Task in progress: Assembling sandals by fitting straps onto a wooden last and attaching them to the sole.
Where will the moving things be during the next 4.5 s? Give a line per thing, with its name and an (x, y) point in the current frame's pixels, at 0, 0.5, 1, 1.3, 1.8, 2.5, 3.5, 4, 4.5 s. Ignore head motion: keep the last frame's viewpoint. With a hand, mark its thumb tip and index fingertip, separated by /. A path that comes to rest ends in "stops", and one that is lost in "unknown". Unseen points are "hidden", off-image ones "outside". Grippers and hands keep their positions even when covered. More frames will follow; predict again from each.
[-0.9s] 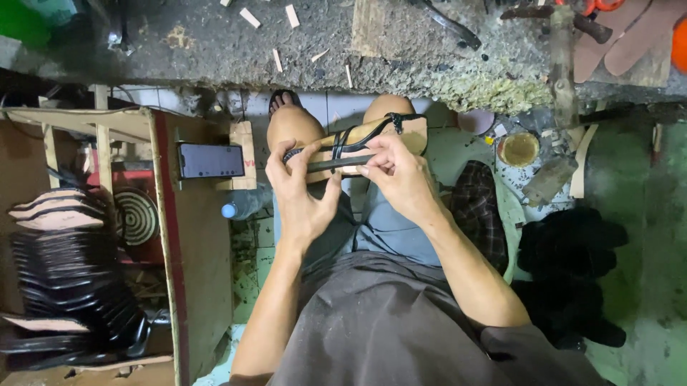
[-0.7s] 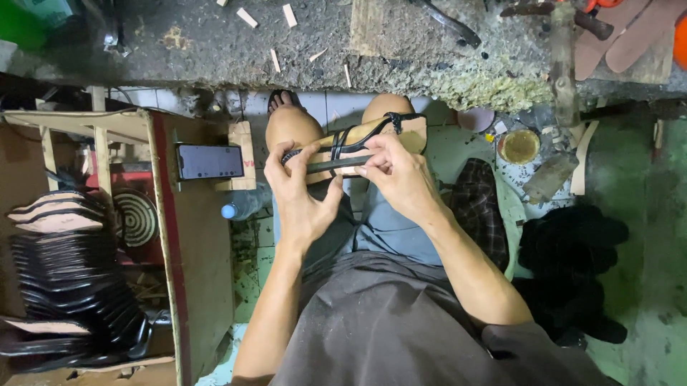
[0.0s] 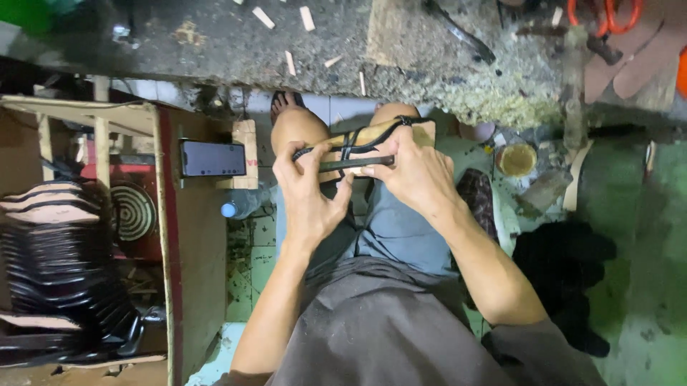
black-strapped sandal on wooden last: (365, 148) (353, 158) (350, 153) (347, 150) (352, 157) (356, 154) (367, 152) stops
left hand: (350, 178)/(326, 146) (372, 166)/(317, 146) (368, 162)/(315, 141) (368, 160)/(315, 139) (373, 166)/(321, 140) (371, 164)/(321, 143) (350, 172)/(325, 145) (346, 168)/(326, 148) (356, 160)/(323, 148)
right hand: (364, 171)/(390, 153) (302, 24)/(303, 31) outside (267, 20)/(253, 9) (272, 22)/(277, 27) outside (381, 166)/(380, 155) (376, 164)/(371, 158) (380, 162)/(372, 162)

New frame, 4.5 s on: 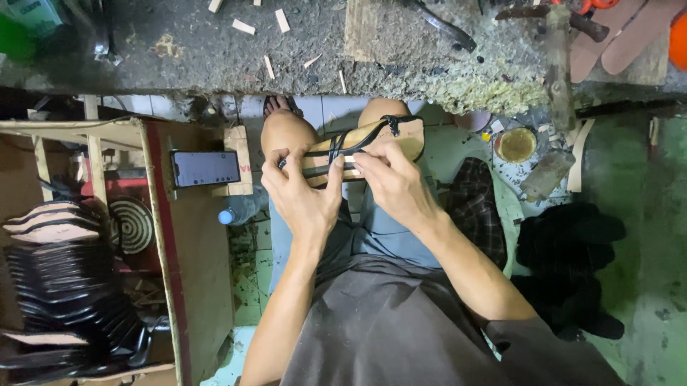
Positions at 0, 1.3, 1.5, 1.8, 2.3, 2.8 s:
black-strapped sandal on wooden last: (352, 149) (350, 148) (349, 152) (356, 161) (368, 164) (343, 163)
dark metal shank strip: (335, 168) (332, 169) (333, 170) (345, 176) (360, 184) (341, 166)
brown sandal sole: outside outside outside outside outside (371, 124)
left hand: (338, 158)/(304, 148) (338, 159)/(306, 148) (338, 161)/(305, 148) (362, 170)/(313, 166) (362, 178)/(326, 160) (285, 166)/(283, 153)
right hand: (362, 158)/(354, 158) (362, 167)/(352, 165) (359, 174)/(356, 169) (395, 123)/(387, 122) outside (399, 144)/(388, 125)

